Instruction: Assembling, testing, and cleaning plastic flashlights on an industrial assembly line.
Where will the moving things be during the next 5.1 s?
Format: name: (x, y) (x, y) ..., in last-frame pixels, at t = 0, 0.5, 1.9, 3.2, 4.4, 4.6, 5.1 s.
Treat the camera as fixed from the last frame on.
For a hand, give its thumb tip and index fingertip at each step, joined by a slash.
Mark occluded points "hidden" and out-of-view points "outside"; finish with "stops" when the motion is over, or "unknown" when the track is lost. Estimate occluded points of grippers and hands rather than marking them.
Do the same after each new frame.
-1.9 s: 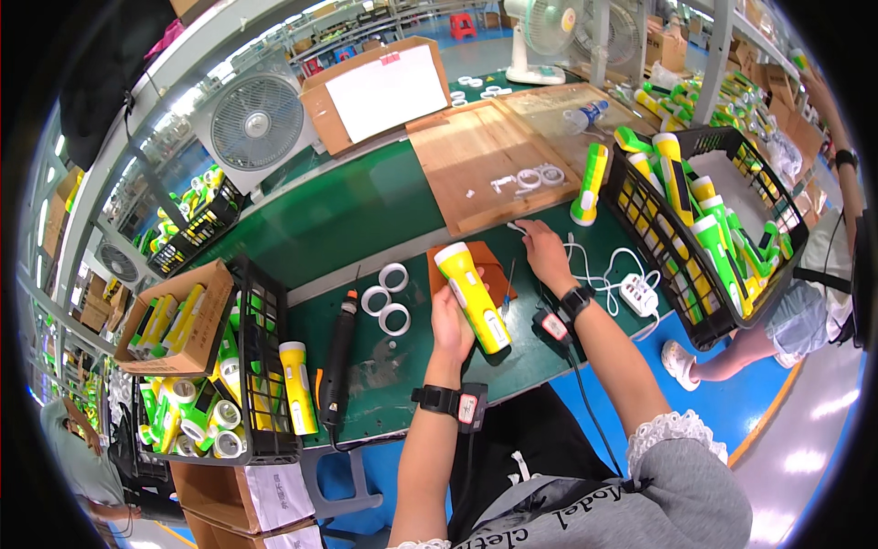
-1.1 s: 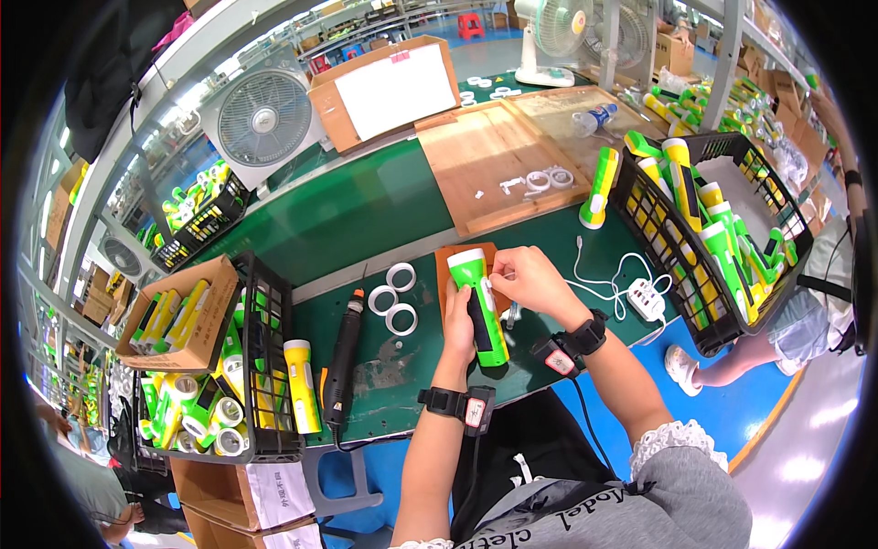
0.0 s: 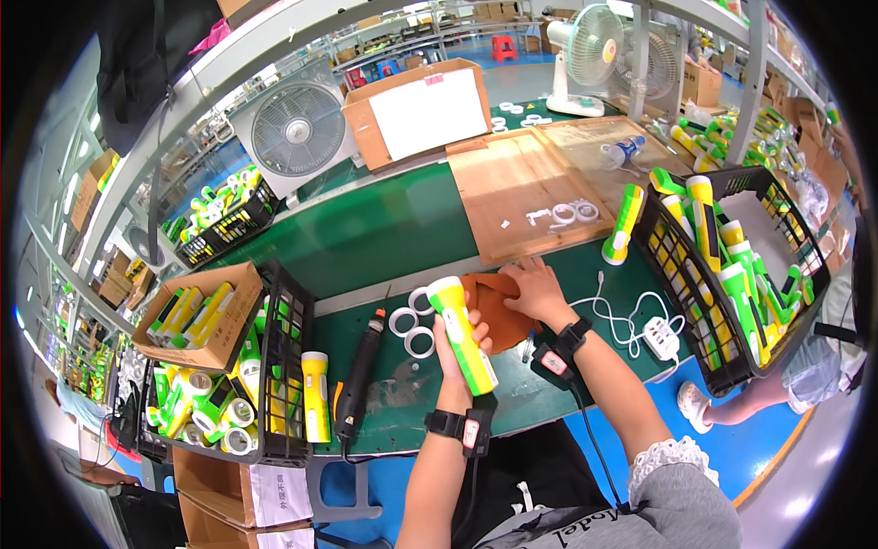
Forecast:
yellow and green flashlight: (462, 336) (439, 336) (489, 341) (448, 331) (449, 303) (445, 303) (432, 306)
orange cloth: (497, 310) (494, 287) (510, 291) (478, 315) (470, 308) (472, 306) (481, 327)
left hand: (438, 315)/(467, 296) (408, 321)/(440, 293) (496, 320)/(481, 307) (426, 316)/(447, 300) (436, 310)/(432, 289) (434, 313)/(430, 293) (447, 315)/(439, 295)
right hand: (509, 300)/(510, 282) (475, 348)/(467, 342) (500, 294)/(489, 287) (485, 330)/(455, 304) (470, 334)/(479, 300) (472, 334)/(482, 304) (466, 330)/(467, 300)

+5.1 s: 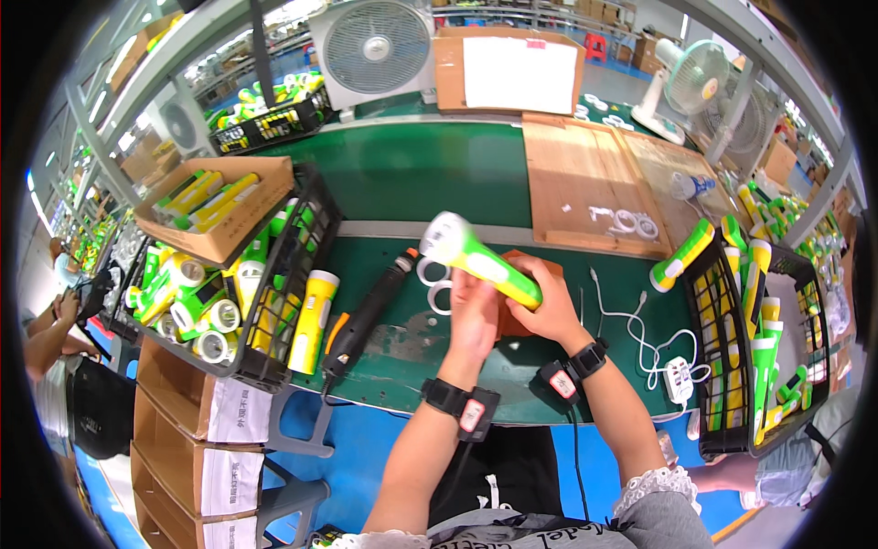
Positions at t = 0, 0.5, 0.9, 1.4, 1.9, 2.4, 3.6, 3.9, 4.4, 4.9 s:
yellow and green flashlight: (481, 264) (755, 391) (776, 393) (770, 391) hidden hidden hidden hidden hidden hidden
yellow and green flashlight: hidden hidden hidden (248, 186) (250, 132) (518, 319) (540, 323) (532, 317) (537, 323) (536, 327)
white charging cable: (615, 313) (615, 313) (615, 313) (615, 313) (615, 313) (615, 313) (615, 313) (615, 313) (630, 315) (628, 332)
left hand: (497, 278)/(493, 254) (289, 172)/(294, 163) (247, 204)/(237, 201) (235, 210)/(224, 199) (222, 176)/(211, 121) (543, 286)/(512, 245) (540, 282)/(536, 281) (531, 280)/(534, 276) (545, 293)/(545, 280) (543, 294)/(551, 291)
right hand: (507, 301)/(518, 270) (746, 367)/(765, 369) (772, 401)/(789, 395) (760, 403)/(780, 390) (688, 425)/(711, 385) (513, 343)/(538, 298) (538, 389)/(534, 371) (542, 383)/(544, 333) (580, 304)/(594, 293) (577, 295)/(576, 272)

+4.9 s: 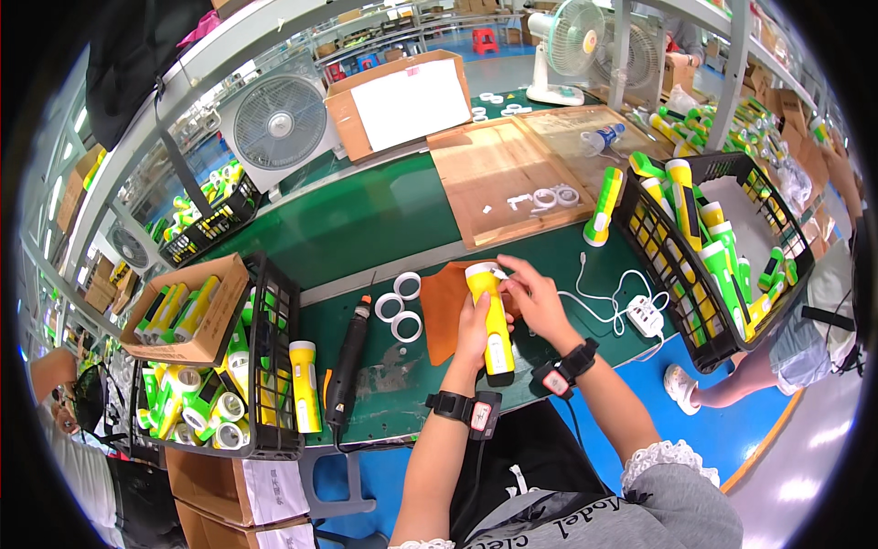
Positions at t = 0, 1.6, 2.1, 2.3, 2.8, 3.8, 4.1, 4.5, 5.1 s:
yellow and green flashlight: (491, 324) (490, 326) (489, 321) (446, 313) (449, 315) (462, 311) stops
white charging cable: (576, 295) (579, 316) (579, 309) (590, 306) (559, 301) stops
left hand: (485, 293)/(493, 288) (475, 296)/(494, 297) (486, 294)/(492, 290) (426, 297)/(446, 283) (418, 297)/(451, 279) (456, 313)/(465, 273) (458, 314)/(464, 273) (459, 313)/(470, 273) (472, 321)/(467, 275)
right hand: (513, 283)/(504, 264) (509, 300)/(503, 291) (507, 299)/(504, 290) (533, 279)/(534, 266) (470, 376)/(491, 354) (473, 366)/(500, 357) (473, 367)/(498, 356) (473, 368)/(498, 356) (478, 358)/(503, 351)

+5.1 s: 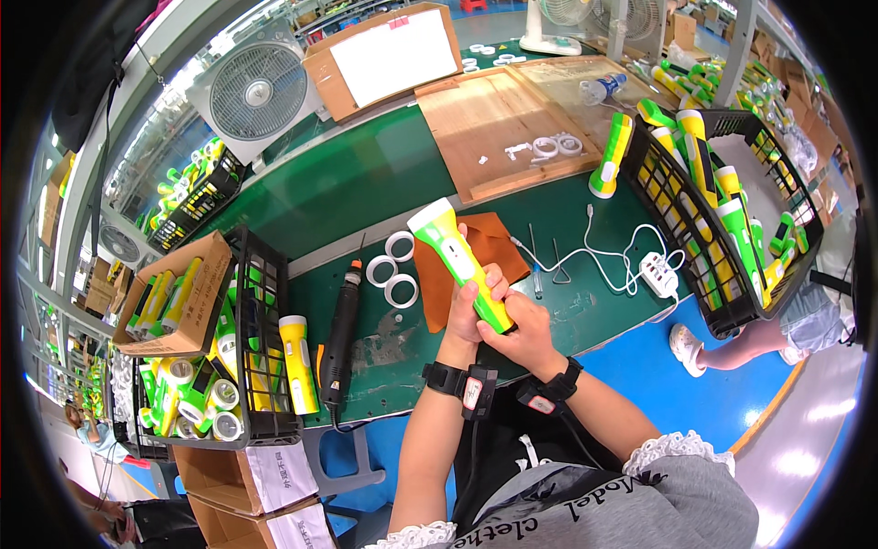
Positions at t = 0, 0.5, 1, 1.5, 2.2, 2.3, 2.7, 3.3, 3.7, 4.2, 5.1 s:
left hand: (471, 285)/(463, 234) (475, 287)/(469, 233) (461, 274)/(474, 229) (440, 256)/(470, 229) (469, 264)/(481, 245) (472, 262)/(479, 244) (470, 273)/(461, 235) (421, 273)/(455, 231) (426, 269)/(458, 233) (444, 278)/(458, 244) (431, 254)/(468, 240)
right hand: (480, 324)/(506, 316) (479, 325)/(506, 319) (477, 324)/(511, 319) (495, 319)/(494, 302) (492, 306)/(507, 284) (494, 304)/(506, 279) (482, 315)/(498, 280) (482, 324)/(493, 286) (473, 334)/(490, 288) (473, 336)/(487, 293) (474, 327)/(489, 292)

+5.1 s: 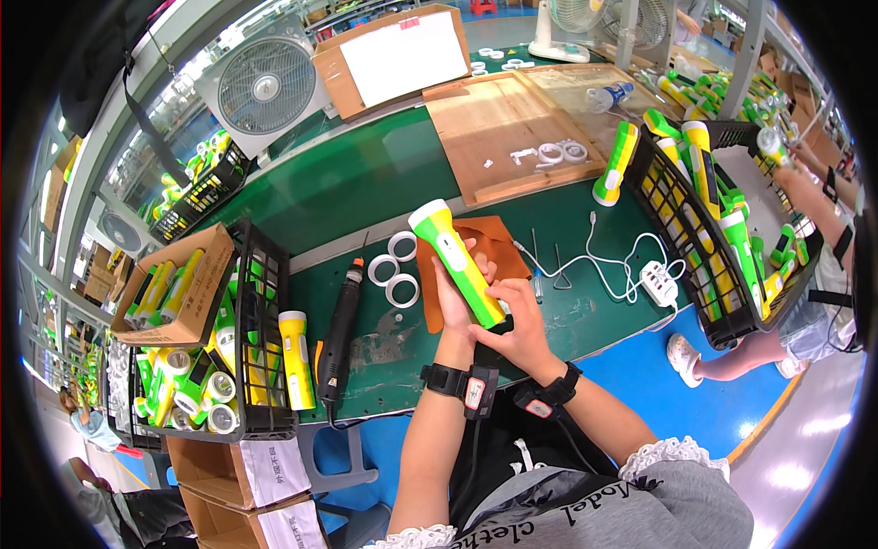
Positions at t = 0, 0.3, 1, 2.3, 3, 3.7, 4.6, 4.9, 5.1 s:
yellow and green flashlight: hidden hidden hidden hidden hidden (190, 289) (497, 265) (481, 260) (470, 270)
left hand: (433, 254)/(471, 242) (440, 255)/(476, 241) (457, 256)/(471, 241) (470, 358)/(463, 354) (284, 418)/(282, 415) (191, 305)/(179, 297) (509, 254)/(493, 231) (457, 245)/(480, 237) (454, 247)/(470, 236)
right hand: (474, 328)/(490, 294) (475, 331)/(489, 299) (487, 315)/(497, 283) (543, 277)/(534, 272) (515, 292)/(515, 302) (497, 299)/(497, 312) (500, 301)/(504, 262) (492, 302)/(497, 262) (497, 298)/(497, 269)

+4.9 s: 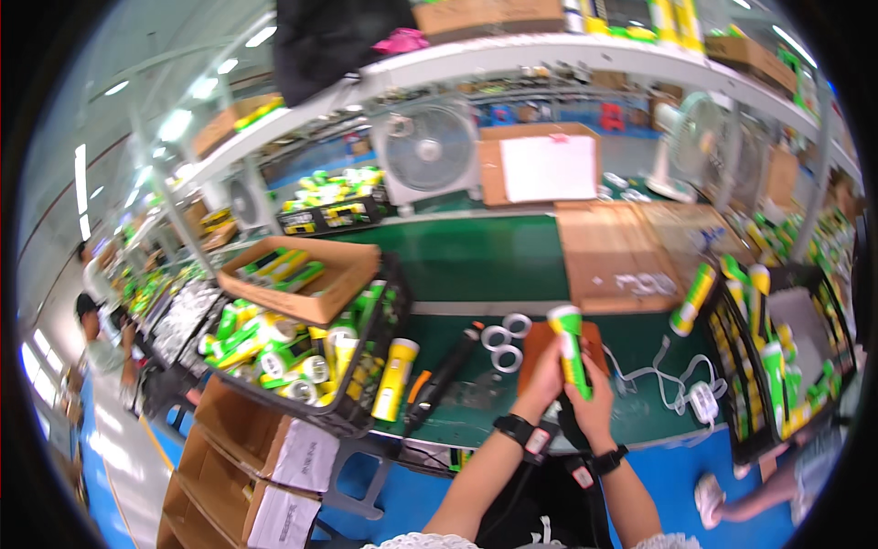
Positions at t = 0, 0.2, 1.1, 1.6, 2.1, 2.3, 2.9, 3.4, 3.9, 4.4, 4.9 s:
yellow and green flashlight: (571, 353) (560, 358) (564, 361) (564, 372) (562, 366) (558, 366) (561, 369) (556, 372) (556, 380) (561, 377) (568, 378)
left hand: (556, 337)/(575, 335) (554, 337)/(567, 333) (567, 346)/(555, 340) (565, 340)/(562, 341) (560, 340)/(556, 331) (556, 338)/(551, 329) (567, 347)/(559, 337) (554, 341)/(564, 348) (559, 347)/(564, 352) (564, 349)/(572, 352) (569, 348)/(574, 343)
right hand: (569, 387)/(582, 358) (575, 384)/(581, 363) (556, 396)/(572, 381) (575, 430)/(570, 419) (575, 429)/(585, 377) (575, 436)/(582, 377) (602, 349)/(611, 340) (584, 357)/(586, 356) (580, 363)/(581, 360) (592, 352)/(592, 348) (593, 358)/(592, 359)

